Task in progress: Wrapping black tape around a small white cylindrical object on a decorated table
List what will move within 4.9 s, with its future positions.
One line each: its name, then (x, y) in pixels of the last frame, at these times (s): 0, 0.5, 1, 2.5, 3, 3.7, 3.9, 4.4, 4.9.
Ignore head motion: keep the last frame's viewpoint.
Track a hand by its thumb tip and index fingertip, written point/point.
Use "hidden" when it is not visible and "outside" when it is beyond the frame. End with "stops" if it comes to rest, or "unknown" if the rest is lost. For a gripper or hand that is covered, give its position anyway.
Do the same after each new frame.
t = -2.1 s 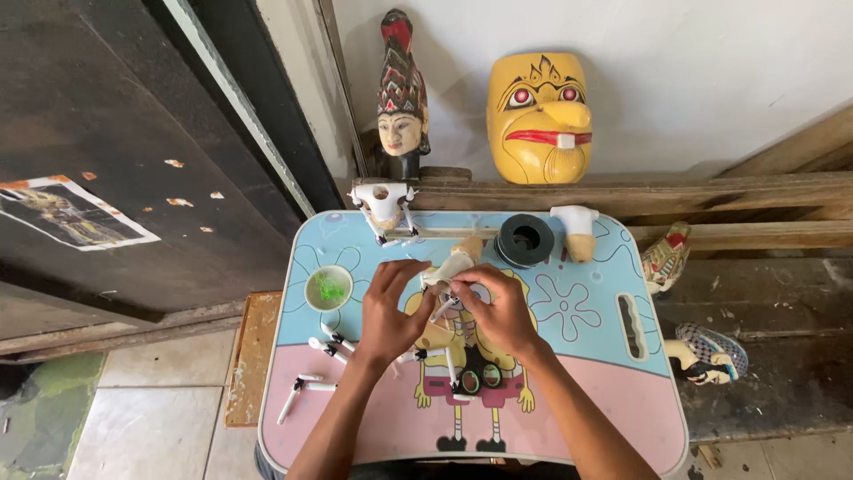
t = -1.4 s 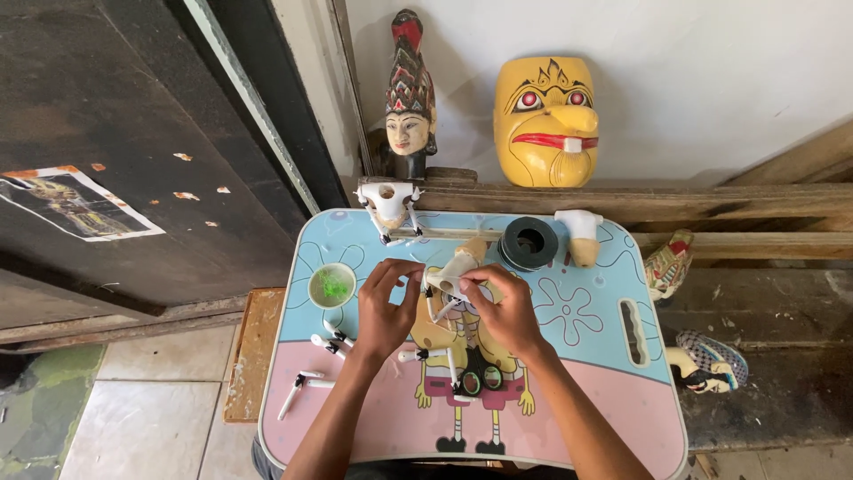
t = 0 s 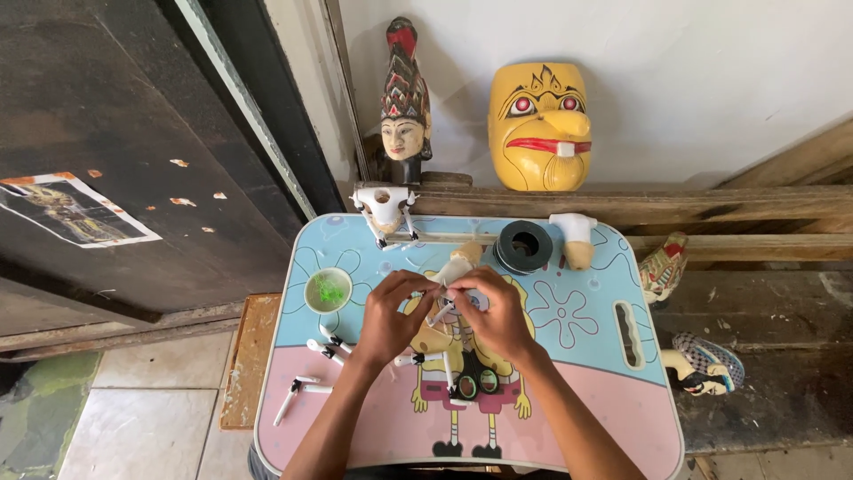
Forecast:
left hand: (436, 289)/(440, 286) (443, 291)/(444, 287) (443, 292)/(444, 288) (441, 293)/(445, 285) (445, 298)/(445, 292) (439, 295)/(436, 291) (439, 296)/(436, 292) (440, 299)/(442, 296) (445, 306)/(445, 298)

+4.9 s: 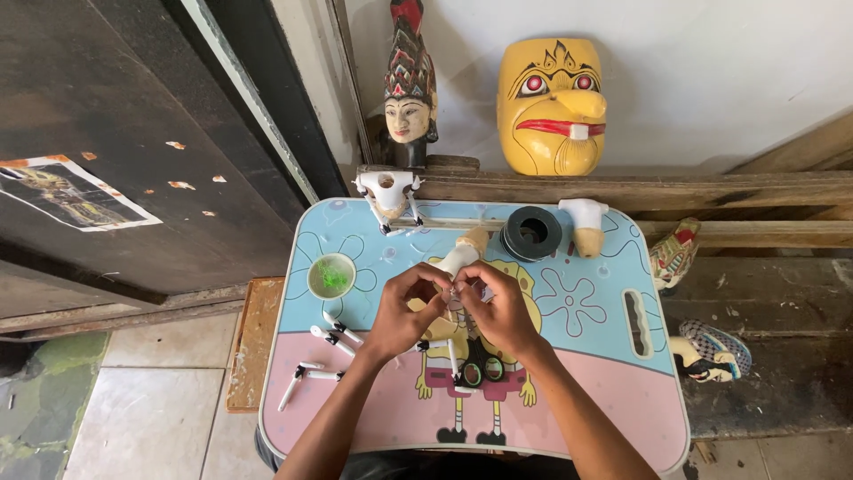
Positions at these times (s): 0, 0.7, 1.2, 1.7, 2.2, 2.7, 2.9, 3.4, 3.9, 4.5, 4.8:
left hand: (451, 297)/(451, 288) (455, 294)/(453, 285) (454, 294)/(452, 282) (456, 306)/(452, 283) (447, 303)/(453, 284) (443, 298)/(443, 274) (451, 297)/(449, 280) (447, 283)/(446, 280) (436, 280)/(436, 278) (434, 282)/(431, 266) (442, 295)/(450, 281)
right hand: (459, 285)/(454, 286) (463, 287)/(453, 281) (463, 291)/(452, 285) (457, 286)/(454, 285) (474, 272)/(469, 271) (465, 274)/(459, 274) (454, 282)/(453, 281) (458, 287)/(448, 257) (447, 290)/(442, 290) (460, 282)/(456, 284) (463, 279)/(460, 279)

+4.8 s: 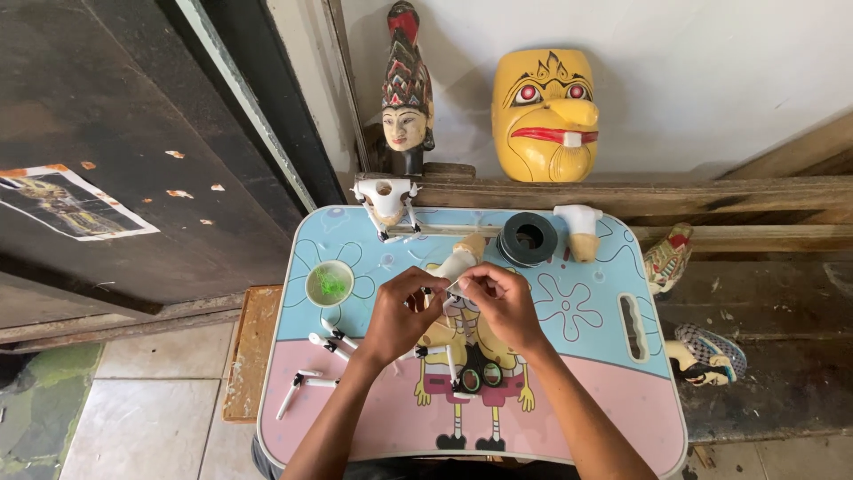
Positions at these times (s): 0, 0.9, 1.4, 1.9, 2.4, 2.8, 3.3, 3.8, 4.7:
left hand: (441, 299)/(449, 285) (436, 286)/(439, 285) (434, 283)/(435, 281) (446, 287)/(447, 282) (447, 293)/(452, 285) (447, 294)/(450, 288) (438, 288)/(442, 285) stops

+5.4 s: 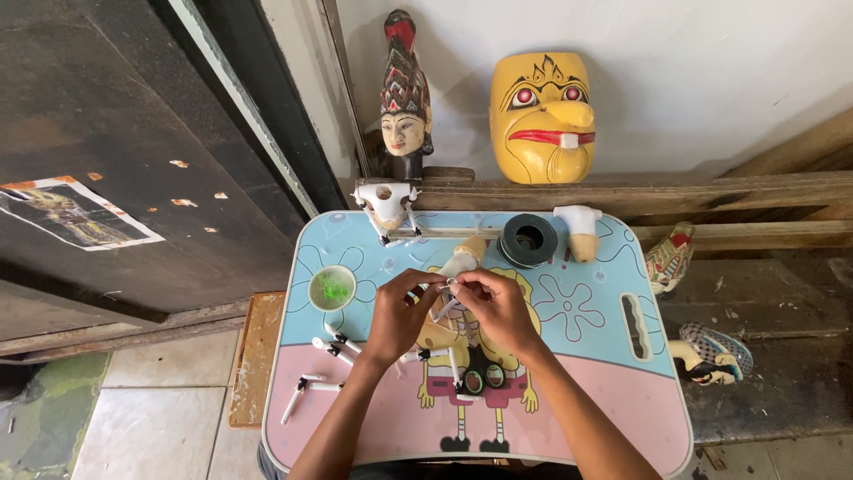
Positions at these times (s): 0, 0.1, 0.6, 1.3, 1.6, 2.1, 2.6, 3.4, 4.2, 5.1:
left hand: (438, 286)/(445, 279) (443, 289)/(448, 281) (444, 296)/(450, 289) (438, 295)/(438, 289) (433, 294)/(435, 290) (438, 300)/(441, 297) (439, 302)/(444, 298) (439, 297)/(436, 290) (424, 282)/(419, 276) (432, 282)/(415, 280)

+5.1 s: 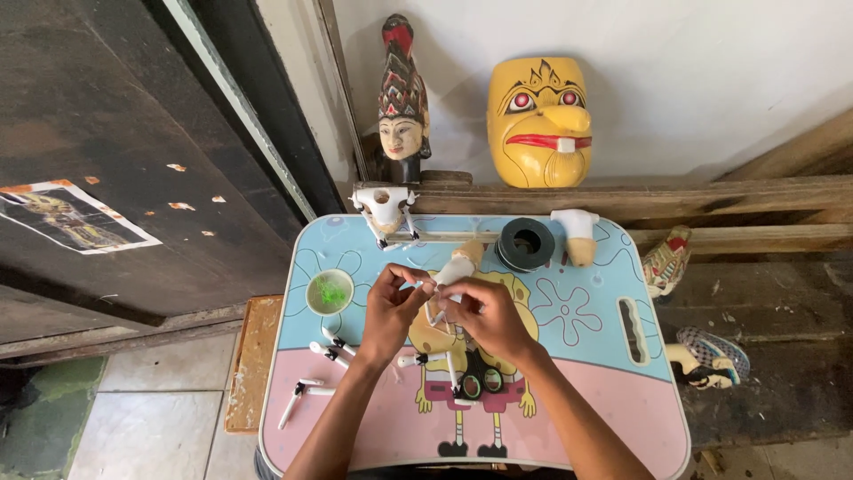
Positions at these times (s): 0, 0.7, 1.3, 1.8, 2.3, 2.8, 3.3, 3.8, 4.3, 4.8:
white wooden puppet torso with jointed arm: (458, 265) (457, 266) (456, 266) (456, 272) (457, 271) (459, 264) (449, 264) (437, 258) (437, 262) (449, 277)
thin white string: (435, 289) (445, 293) (437, 290) (473, 287) (474, 295) (462, 293) (463, 284) (469, 270) (468, 274) (485, 282)
left hand: (430, 285)/(413, 283) (445, 291)/(442, 290) (428, 281)/(429, 284) (408, 272)/(408, 270) (407, 273)/(406, 264) (454, 310)/(466, 285) (444, 294)/(456, 287) (438, 284)/(441, 273) (436, 293)/(430, 266) (390, 260)/(391, 261)
right hand: (443, 305)/(436, 297) (445, 302)/(445, 300) (448, 298)/(444, 298) (484, 289)/(476, 277) (480, 302)/(474, 298) (467, 298)/(460, 290) (482, 285)/(479, 279) (514, 261)/(509, 259) (508, 263)/(505, 260) (501, 271)/(498, 264)

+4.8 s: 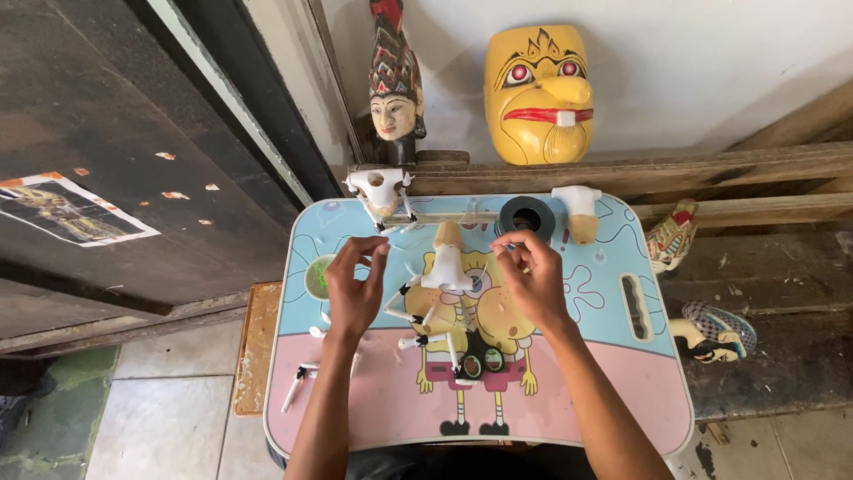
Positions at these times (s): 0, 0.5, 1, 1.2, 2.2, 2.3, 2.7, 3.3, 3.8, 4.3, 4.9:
white wooden puppet torso with jointed arm: (446, 260) (448, 258) (427, 239) stops
black-handled scissors: (478, 351) (478, 351) (478, 351) (478, 351) (478, 351) (478, 351) (478, 351) (490, 314) (496, 311) (502, 305) (474, 329)
thin white string: (484, 264) (477, 260) (462, 260) (463, 272) (452, 274) (450, 273) (448, 272) (442, 277) stops
left hand: (385, 244)/(386, 246) (441, 291)/(452, 278) (402, 263)/(417, 253) (405, 263)/(419, 252) (442, 278)/(449, 274) (441, 276)/(447, 274) (436, 272)/(439, 270) (434, 270)/(437, 270) (433, 270)/(435, 269) stops
right hand: (500, 252)/(496, 245) (488, 257)/(483, 252) (492, 254)/(490, 250) (478, 266)/(475, 261) (454, 278)/(446, 271) (459, 277)/(454, 273) (468, 277)/(472, 275) (494, 313)/(496, 301) (530, 319)/(505, 297) (526, 311)/(508, 298) (467, 350)/(465, 318)

